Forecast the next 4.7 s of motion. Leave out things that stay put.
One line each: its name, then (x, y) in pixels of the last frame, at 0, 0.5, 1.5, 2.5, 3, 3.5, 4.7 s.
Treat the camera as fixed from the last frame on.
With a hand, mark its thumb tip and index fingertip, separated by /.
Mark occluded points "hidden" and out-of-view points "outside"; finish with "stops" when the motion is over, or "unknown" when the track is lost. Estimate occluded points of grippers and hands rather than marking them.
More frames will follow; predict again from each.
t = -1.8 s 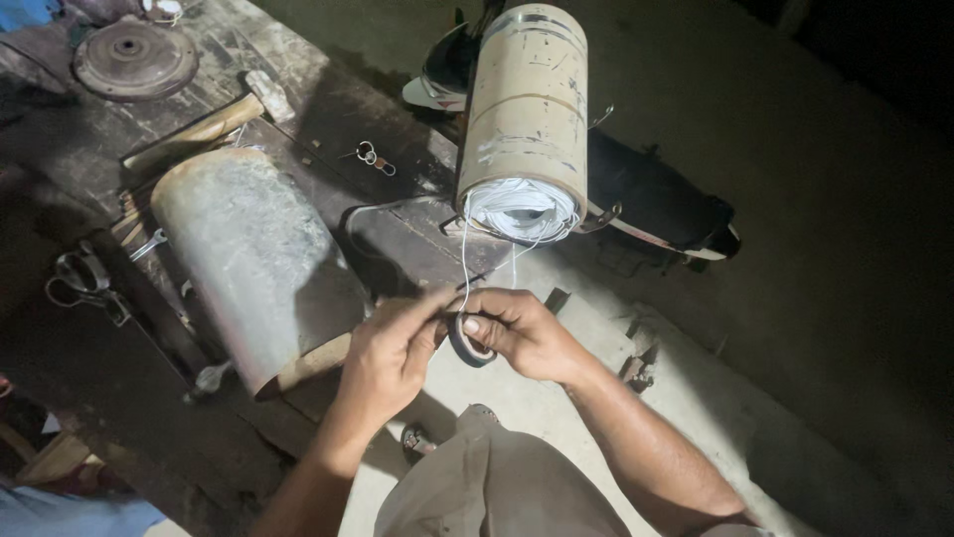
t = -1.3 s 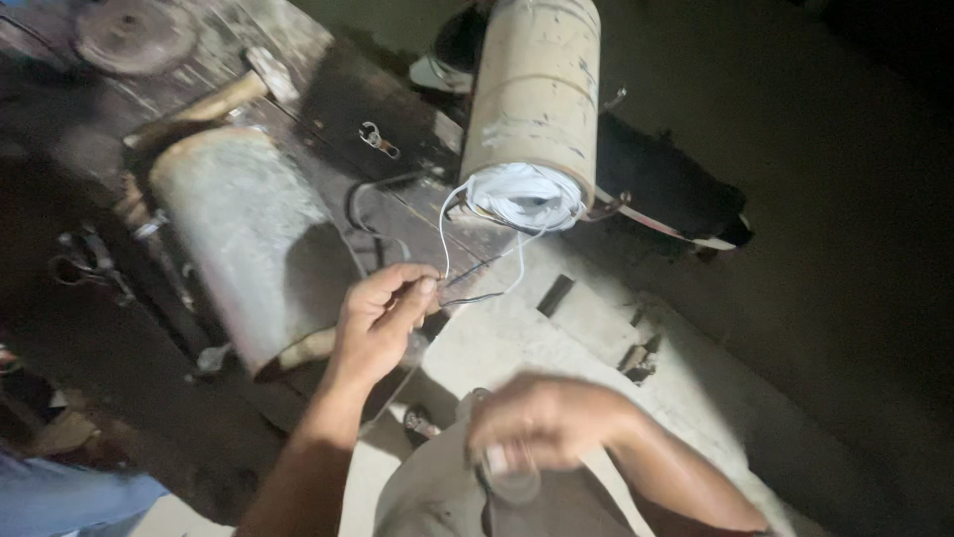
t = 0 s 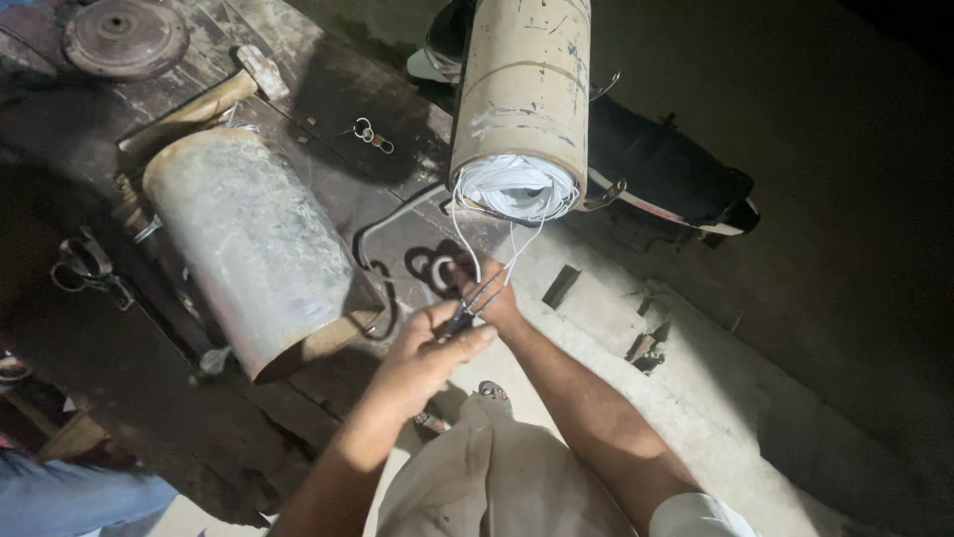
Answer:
black electrical tape roll: (444, 273) (405, 269) stops
grey power cable with spliced wires: (382, 274) (460, 325) (550, 422) (655, 349) (621, 392) (645, 206) (576, 206)
left hand: (485, 337)/(479, 335) (489, 343)/(479, 356) (505, 322)/(496, 329) (492, 261)/(501, 256) (466, 230)/(466, 234) (498, 298)/(466, 244) (474, 201)/(464, 184)
right hand: (456, 273)/(461, 265) (464, 383)/(457, 359) (649, 381)/(640, 400) (796, 357)/(769, 361) (880, 480)/(877, 461) (887, 215)/(847, 241) (571, 217)/(603, 188)

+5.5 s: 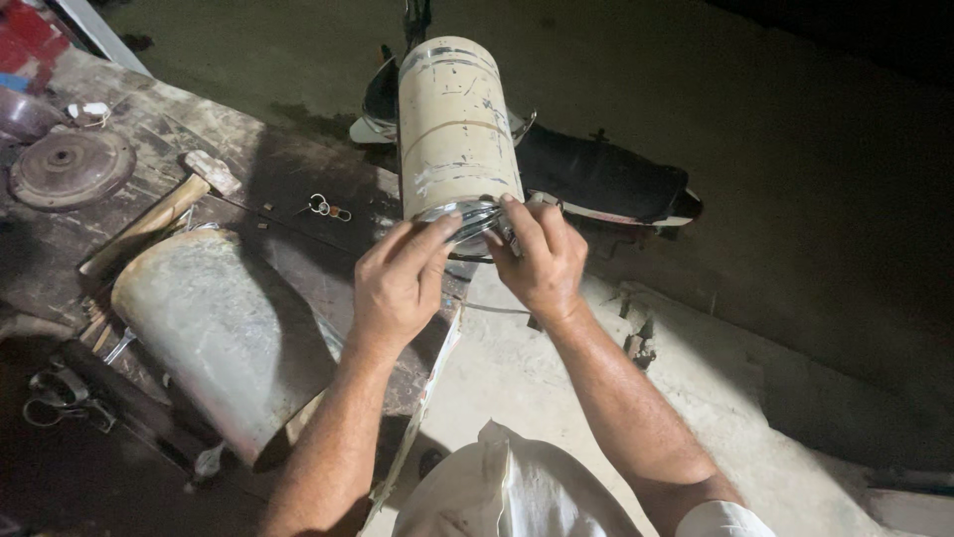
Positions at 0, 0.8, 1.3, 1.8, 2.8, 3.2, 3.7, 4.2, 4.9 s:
grey power cable with spliced wires: (504, 221) (489, 234) (489, 223) (482, 226) stops
left hand: (452, 245)/(456, 213) (461, 244)/(442, 216) (458, 237)/(436, 213) (460, 237)/(433, 214) (433, 263)/(418, 256) (442, 252)/(425, 255) (446, 249)/(430, 255) (451, 245)/(432, 247) (448, 248)/(437, 248)
right hand: (492, 231)/(509, 200) (492, 237)/(491, 215) (505, 228)/(503, 218) (494, 225)/(492, 218) (507, 231)/(484, 221) (512, 231)/(498, 225) (494, 238)/(487, 230) (491, 245)/(481, 229) (470, 242)/(471, 237)

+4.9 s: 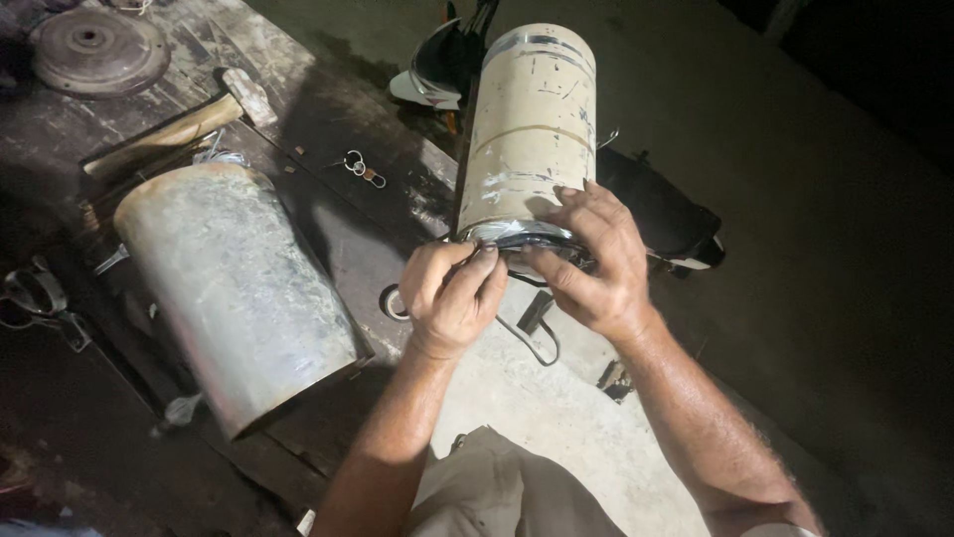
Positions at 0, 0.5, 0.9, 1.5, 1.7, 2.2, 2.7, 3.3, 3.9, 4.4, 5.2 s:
grey power cable with spliced wires: (537, 242) (529, 239) (530, 244) (526, 242) (524, 245) (524, 237) (526, 233) (527, 235) (520, 237) stops
left hand: (499, 254)/(490, 251) (495, 266)/(481, 251) (477, 275)/(461, 263) (479, 269)/(475, 259) (480, 264)/(475, 257) (481, 253)/(472, 247) (479, 252)/(453, 225) (512, 286)/(512, 277) (533, 308)/(496, 268) (500, 274)/(501, 271) (478, 264)/(468, 263)
right hand: (526, 253)/(533, 251) (526, 247)/(537, 248) (536, 249)/(538, 253) (532, 256)/(540, 250) (532, 258)/(542, 254) (532, 283)/(539, 243) (553, 282)/(533, 242) (554, 291)/(534, 247) (552, 291)/(532, 248) (552, 296)/(529, 252) (561, 297)/(526, 259)

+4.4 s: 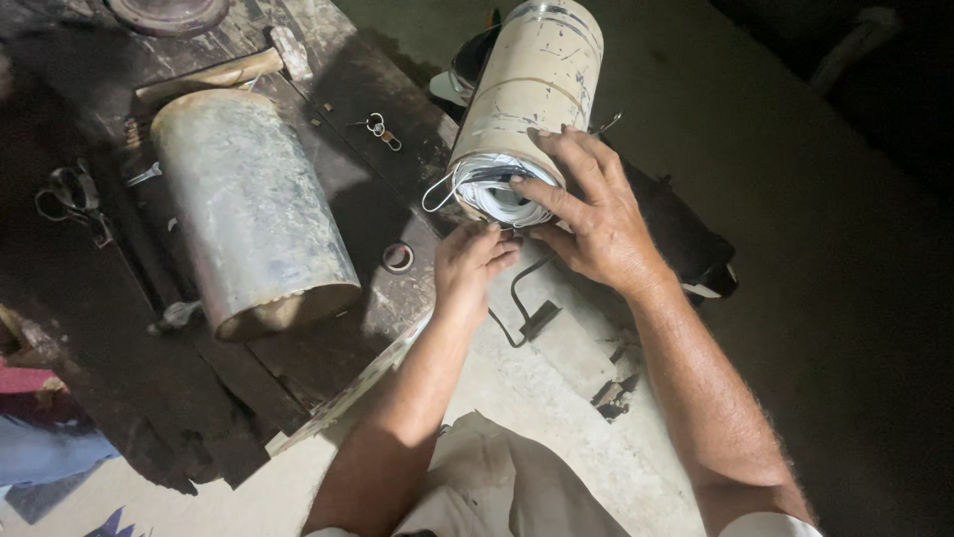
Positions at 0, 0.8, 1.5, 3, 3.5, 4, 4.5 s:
left hand: (493, 226)/(495, 226) (473, 217)/(465, 216) (500, 243)/(490, 236) (486, 219)/(467, 215) (484, 219)/(463, 220) (451, 205)/(440, 193) (459, 207)/(461, 194)
right hand: (536, 244)/(515, 185) (544, 243)/(511, 189) (543, 232)/(517, 184) stops

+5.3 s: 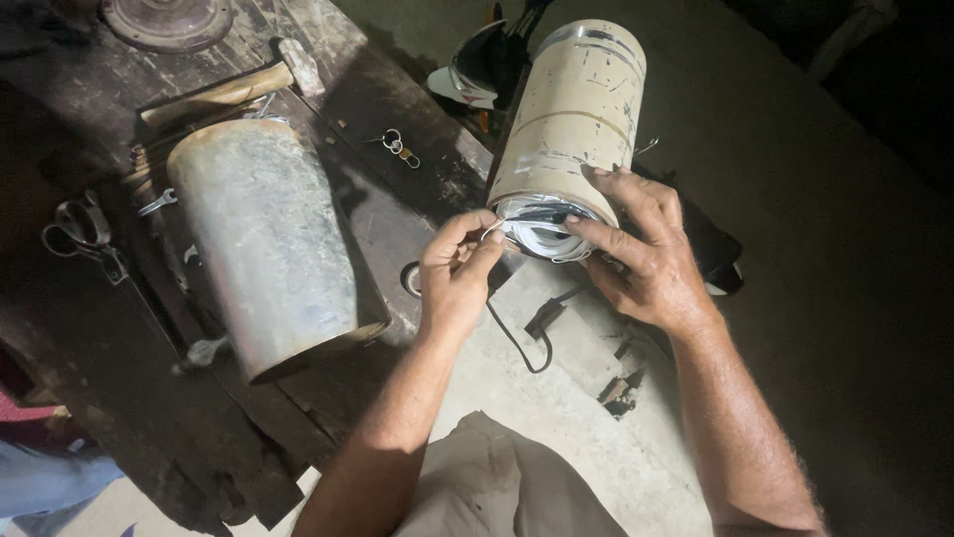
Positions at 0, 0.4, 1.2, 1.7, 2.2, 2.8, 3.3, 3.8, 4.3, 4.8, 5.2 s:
grey power cable with spliced wires: (559, 218) (565, 221) (568, 218) (567, 222) (567, 231) (563, 239) (566, 257) (573, 247) (589, 254) (573, 263) (571, 260)
left hand: (500, 235)/(498, 218) (509, 231)/(504, 224) (511, 239)/(498, 212) (504, 240)/(491, 206) (501, 236)/(486, 202) (501, 233)/(496, 215) (503, 230)/(493, 201) (498, 224)/(509, 201) (489, 220)/(562, 204) (495, 223)/(560, 201) (514, 226)/(570, 205)
right hand: (584, 270)/(567, 226) (584, 272)/(567, 229) (588, 268)/(573, 223) (586, 266)/(571, 223) (587, 269)/(574, 221) (589, 271)/(575, 223) (587, 273)/(573, 224) (586, 255)/(596, 208) (587, 252)/(629, 235) (570, 258)/(613, 248) (585, 257)/(607, 242)

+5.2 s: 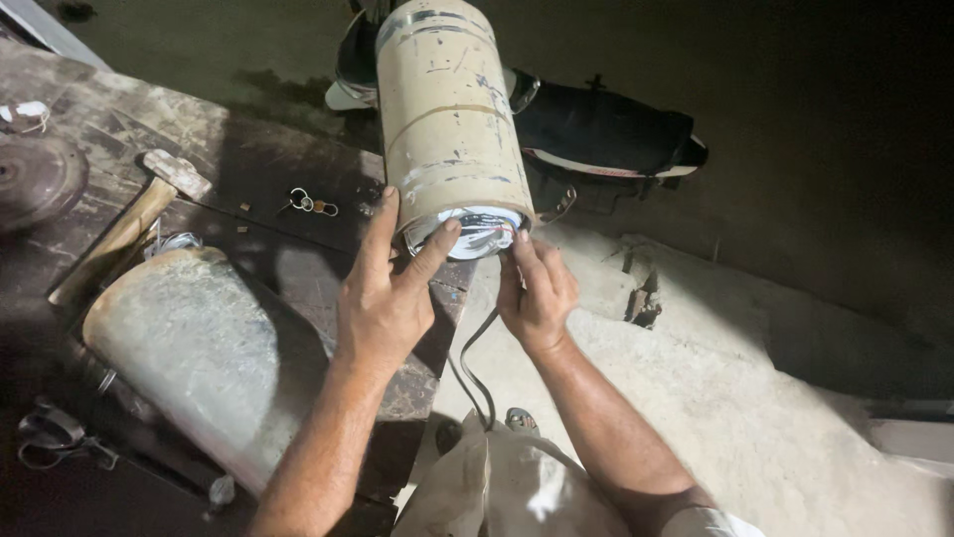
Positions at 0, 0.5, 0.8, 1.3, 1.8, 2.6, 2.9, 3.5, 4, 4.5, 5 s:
grey power cable with spliced wires: (514, 236) (512, 232) (507, 227) (503, 239) (537, 276) (533, 302) (490, 329) stops
left hand: (423, 262)/(457, 228) (424, 271)/(449, 234) (422, 274)/(445, 239) (428, 322)/(401, 273) (380, 492)/(370, 481) outside outside outside/(200, 536) (303, 508)/(302, 480) (426, 491)/(422, 467) outside
right hand: (510, 249)/(520, 231) (511, 233)/(522, 239) (507, 227)/(520, 239) (510, 243)/(527, 225) (550, 341)/(555, 341) (553, 346)/(554, 337) (558, 342)/(563, 329) (495, 240)/(483, 185) (466, 265)/(458, 207) (467, 260)/(464, 207) (487, 234)/(460, 177)

